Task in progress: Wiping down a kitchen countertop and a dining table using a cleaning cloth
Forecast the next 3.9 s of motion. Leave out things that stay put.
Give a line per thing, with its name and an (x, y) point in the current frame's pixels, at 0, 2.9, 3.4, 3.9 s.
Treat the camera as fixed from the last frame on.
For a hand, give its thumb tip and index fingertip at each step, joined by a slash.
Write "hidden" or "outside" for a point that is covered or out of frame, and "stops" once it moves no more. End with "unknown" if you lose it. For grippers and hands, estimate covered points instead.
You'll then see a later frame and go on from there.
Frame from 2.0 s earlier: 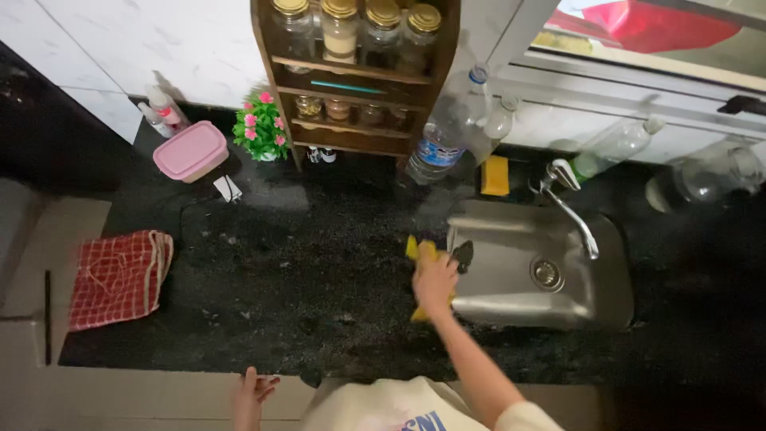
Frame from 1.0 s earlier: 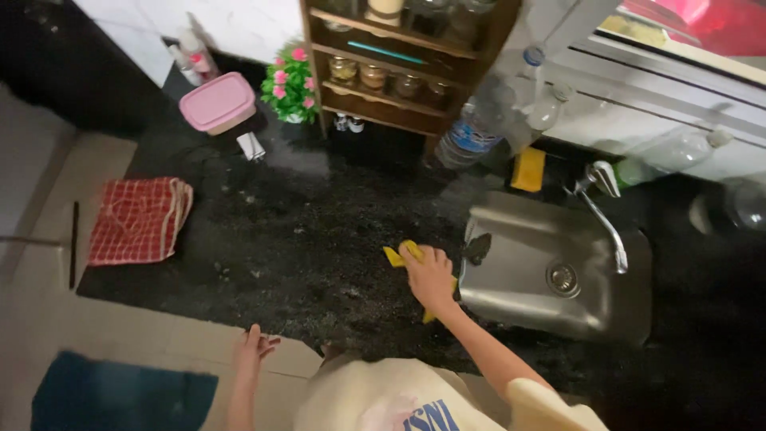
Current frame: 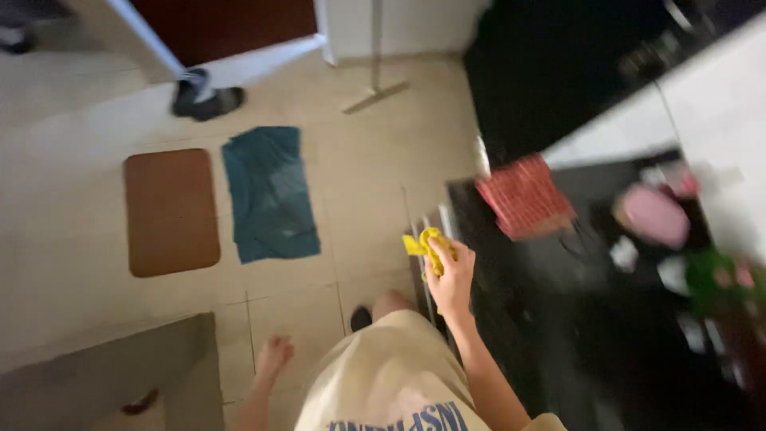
yellow cleaning cloth: (431, 248) outside hidden hidden
right hand: (429, 257)/(430, 240) outside unknown

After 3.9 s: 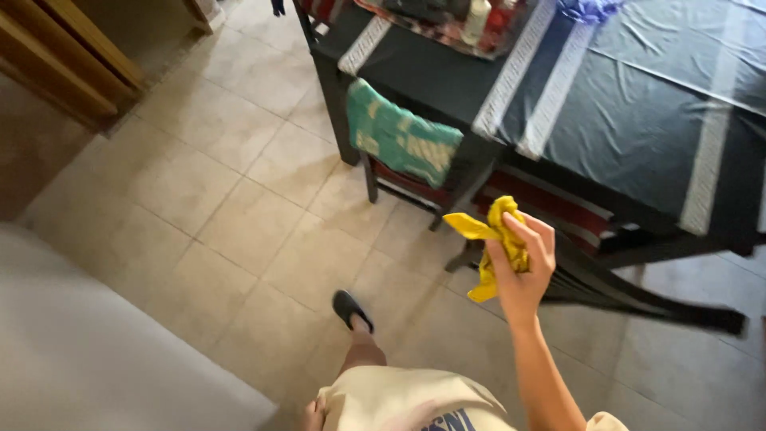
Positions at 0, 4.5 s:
yellow cleaning cloth: (498, 242) outside
right hand: (493, 237)/(506, 220) (364, 4)/(358, 0)

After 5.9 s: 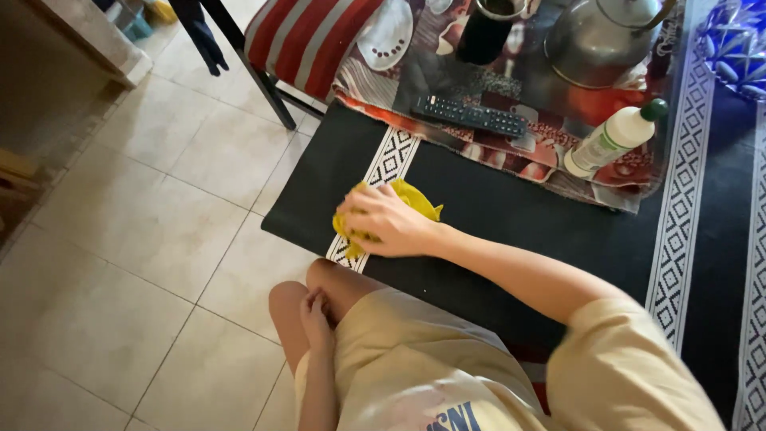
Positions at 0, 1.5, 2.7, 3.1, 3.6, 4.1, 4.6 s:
yellow cleaning cloth: (383, 213) (318, 198) (479, 222) (518, 248) (532, 216) (624, 229) (601, 285)
left hand: (319, 295)/(319, 289) (317, 292)/(317, 287) (328, 297)/(333, 287) (334, 299)/(341, 295) (339, 298)/(344, 292) (363, 308)/(363, 315) (347, 300)/(355, 295)
right hand: (354, 240)/(351, 232) (333, 210)/(314, 218) (485, 243)/(459, 235) (516, 270)/(495, 262) (532, 238)/(512, 224) (614, 249)/(604, 228) (620, 313)/(590, 298)

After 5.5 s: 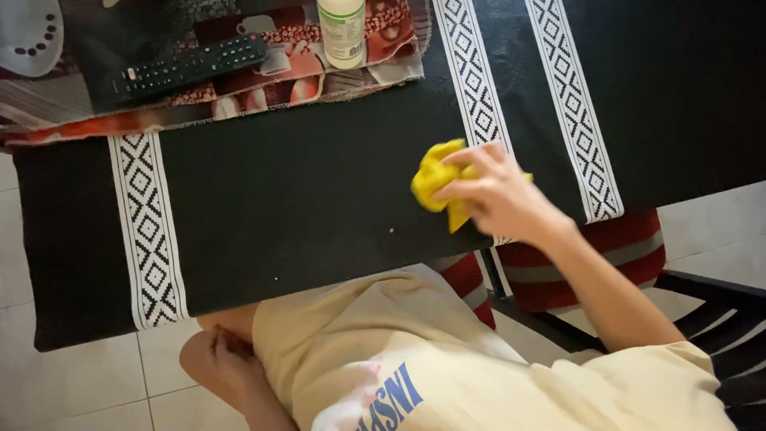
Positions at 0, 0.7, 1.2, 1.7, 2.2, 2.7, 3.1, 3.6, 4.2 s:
yellow cleaning cloth: (444, 180) (433, 174) (426, 173) (401, 207) (397, 213) (365, 242) (371, 224) (328, 189) (277, 191)
left hand: (222, 336)/(226, 325) (222, 334)/(217, 324) (222, 337)/(223, 322) (221, 336)/(218, 324) (224, 337)/(223, 326) (216, 336)/(213, 324) (218, 339)/(209, 331) stops
right hand: (468, 204)/(435, 204) (457, 196)/(427, 191) (446, 199)/(420, 197) (430, 226)/(401, 228) (423, 233)/(398, 234) (397, 269)/(358, 266) (396, 244)/(363, 249) (354, 209)/(322, 213) (305, 213)/(269, 214)

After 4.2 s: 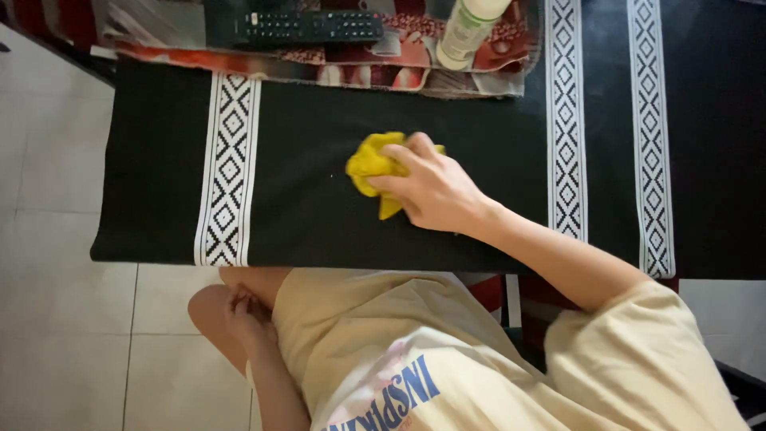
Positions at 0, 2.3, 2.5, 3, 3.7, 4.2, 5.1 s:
yellow cleaning cloth: (379, 169) (487, 179) (520, 125) (490, 177) (474, 219) (481, 235) (483, 182)
left hand: (244, 299)/(240, 288) (256, 283)/(259, 284) (271, 283)/(274, 318) (269, 279)/(267, 306) (268, 285)/(270, 309) (265, 288)/(275, 309) (264, 285)/(262, 279)
right hand: (398, 197)/(367, 189) (502, 204)/(472, 183) (524, 151)/(508, 134) (507, 201)/(478, 182) (484, 245)/(470, 233) (491, 257)/(477, 244) (485, 207)/(476, 186)

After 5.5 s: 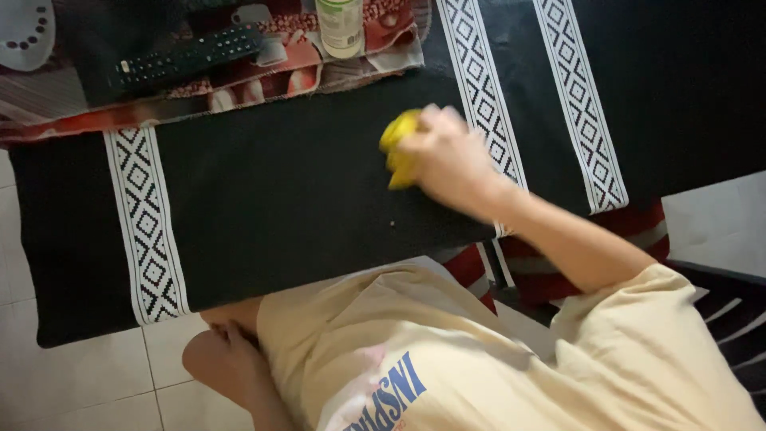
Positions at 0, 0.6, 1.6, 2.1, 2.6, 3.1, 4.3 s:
yellow cleaning cloth: (403, 145) (391, 152) (154, 229) (59, 271) (94, 262) (150, 212) (284, 158)
left hand: (222, 323)/(239, 325) (222, 324)/(222, 316) (189, 297)/(181, 308) (216, 315)/(194, 323) (203, 323)/(197, 331) (199, 329)/(185, 331) (211, 326)/(196, 329)
right hand: (414, 168)/(408, 154) (405, 173)/(390, 158) (164, 251)/(145, 242) (83, 279)/(56, 280) (123, 274)/(80, 276) (164, 228)/(132, 222) (301, 180)/(273, 166)

